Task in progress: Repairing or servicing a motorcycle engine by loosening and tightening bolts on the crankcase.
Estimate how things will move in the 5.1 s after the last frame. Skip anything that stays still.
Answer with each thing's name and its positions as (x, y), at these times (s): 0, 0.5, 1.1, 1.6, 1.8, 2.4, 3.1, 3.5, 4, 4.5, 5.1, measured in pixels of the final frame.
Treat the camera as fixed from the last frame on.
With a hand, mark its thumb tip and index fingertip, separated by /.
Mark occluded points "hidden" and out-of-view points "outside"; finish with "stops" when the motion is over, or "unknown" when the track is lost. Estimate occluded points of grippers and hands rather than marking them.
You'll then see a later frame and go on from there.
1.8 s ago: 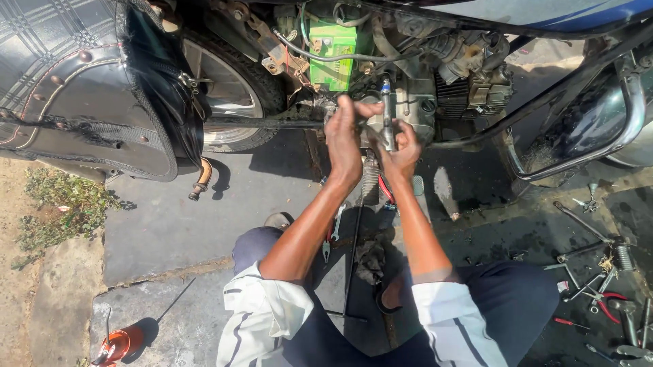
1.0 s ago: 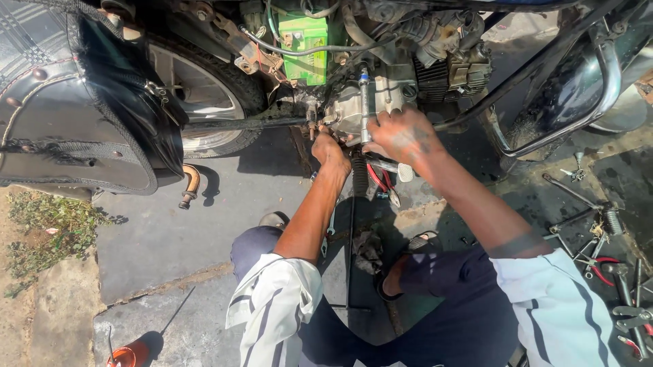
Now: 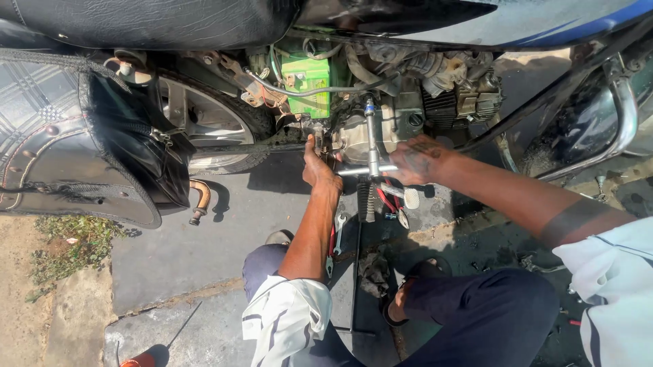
chrome T-handle socket wrench: (372, 154) (369, 153) (373, 150) (390, 158) (388, 153) (376, 140) (402, 134) (383, 149) stops
left hand: (312, 135)/(323, 142) (305, 121)/(313, 133) (321, 118)/(323, 128) (339, 142)/(335, 153) (347, 153)/(346, 158) (341, 154)/(336, 158) (398, 147)/(388, 133) (346, 166)/(353, 174) (351, 163)/(363, 166) (359, 166)/(366, 168) (361, 164)/(367, 166)
right hand: (385, 178)/(402, 167) (384, 179)/(406, 179) (385, 168)/(382, 148) (384, 178)/(385, 165) (384, 160)/(389, 135) (373, 148)/(381, 120) (389, 145)/(395, 125) (407, 140)/(386, 135) (398, 146)/(423, 132) (432, 127)/(449, 111) (382, 189)/(373, 162)

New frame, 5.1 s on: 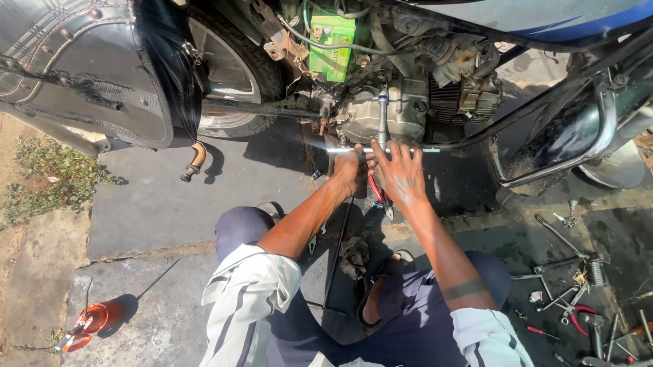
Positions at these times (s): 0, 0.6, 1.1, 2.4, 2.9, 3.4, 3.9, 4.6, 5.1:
left hand: (359, 146)/(365, 150) (361, 150)/(364, 158) (359, 143)/(358, 156) (325, 152)/(329, 166) (329, 149)/(337, 161) (327, 150)/(338, 159) (329, 150)/(339, 160) (331, 144)/(341, 153) (341, 143)/(359, 158)
right hand: (377, 168)/(374, 140) (373, 148)/(388, 123) (371, 158)/(384, 134) (374, 161)/(389, 133) (372, 161)/(391, 132) (371, 160)/(392, 134) (374, 159)/(392, 134) (370, 159)/(391, 135) (400, 149)/(370, 145)

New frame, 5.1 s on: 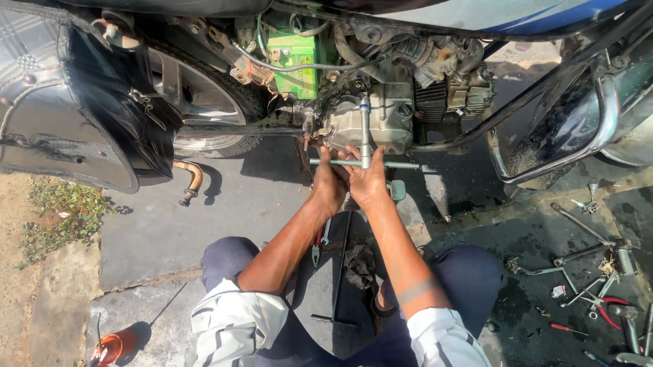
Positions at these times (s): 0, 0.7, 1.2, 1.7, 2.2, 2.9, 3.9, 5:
chrome T-handle socket wrench: (365, 148) (363, 144) (370, 139) (364, 133) (368, 149) (373, 141) (367, 138) (370, 146)
left hand: (323, 148)/(345, 160) (320, 131)/(307, 136) (316, 109)/(344, 116) (326, 117)/(350, 123) (326, 136)/(345, 145) (337, 138)/(353, 154) (343, 117)/(357, 117) (340, 129)/(294, 142)
right hand: (385, 147)/(354, 146) (353, 147)/(366, 137) (380, 148)/(375, 151) (375, 146)/(394, 151) (389, 139)/(365, 141) (381, 143)/(357, 144) (365, 159)/(384, 160) (378, 134)/(364, 153)

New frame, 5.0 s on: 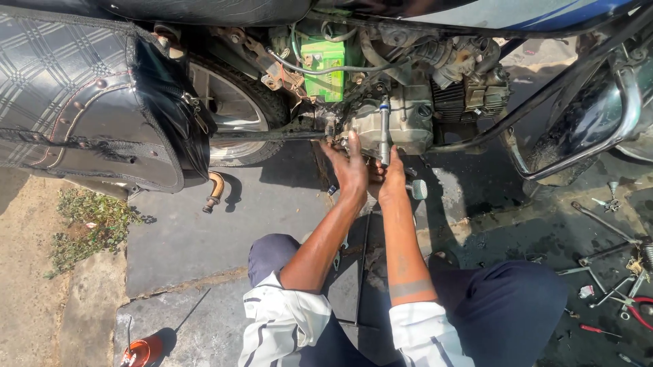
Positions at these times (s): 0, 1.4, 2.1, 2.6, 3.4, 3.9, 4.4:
chrome T-handle socket wrench: (385, 148) (387, 138) (386, 133) (388, 141) (385, 142) (383, 138) (388, 141)
left hand: (357, 131)/(313, 146) (351, 134)/(363, 141) (366, 125)/(372, 125) (365, 129)/(345, 132) (365, 124)/(364, 119) (350, 130)/(338, 127) (370, 129)/(351, 136)
right hand: (392, 137)/(378, 156) (400, 135)/(377, 143) (392, 145)/(385, 158) (397, 139)/(383, 159) (386, 163)/(398, 164) (391, 150)/(387, 159) (399, 143)/(380, 151)

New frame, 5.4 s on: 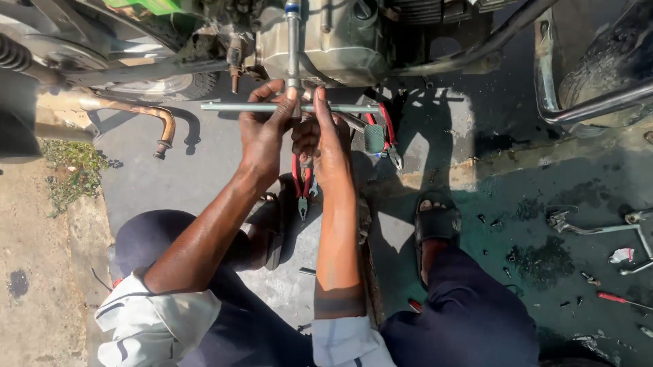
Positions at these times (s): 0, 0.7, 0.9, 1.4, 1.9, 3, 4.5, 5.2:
chrome T-handle socket wrench: (293, 84) (294, 57) (306, 57) (280, 63) (271, 98) (265, 81) (263, 99) (286, 73)
left hand: (291, 95)/(283, 88) (292, 77)/(270, 15) (282, 96)/(231, 60) (284, 56)/(274, 49) (269, 97)/(235, 94) (300, 110)/(300, 85) (236, 100)/(255, 98) (316, 92)/(302, 42)
right hand: (329, 95)/(300, 122) (370, 85)/(368, 76) (340, 83)/(337, 76) (324, 111)/(327, 111) (352, 119)/(343, 125) (278, 124)/(277, 122) (277, 115)/(257, 73) (290, 87)/(272, 75)

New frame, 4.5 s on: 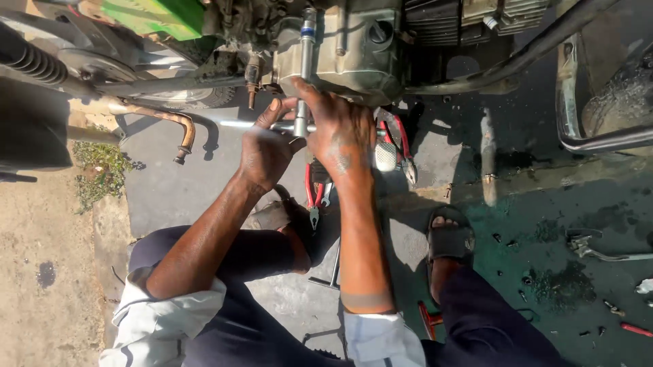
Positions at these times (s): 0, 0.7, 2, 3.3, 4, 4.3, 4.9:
chrome T-handle socket wrench: (302, 104) (328, 78) (321, 100) (306, 106) (321, 102) (328, 102) (321, 112)
left hand: (275, 105)/(293, 103) (360, 99)/(349, 47) (222, 73)/(231, 101) (248, 106)/(270, 118) (294, 117)/(314, 122) (303, 119)/(323, 129) (258, 107)/(275, 103)
right hand: (316, 121)/(298, 78) (330, 92)/(312, 79) (363, 111)/(378, 110) (306, 130)/(295, 81) (316, 125)/(301, 107) (314, 117)/(338, 112) (356, 126)/(347, 123)

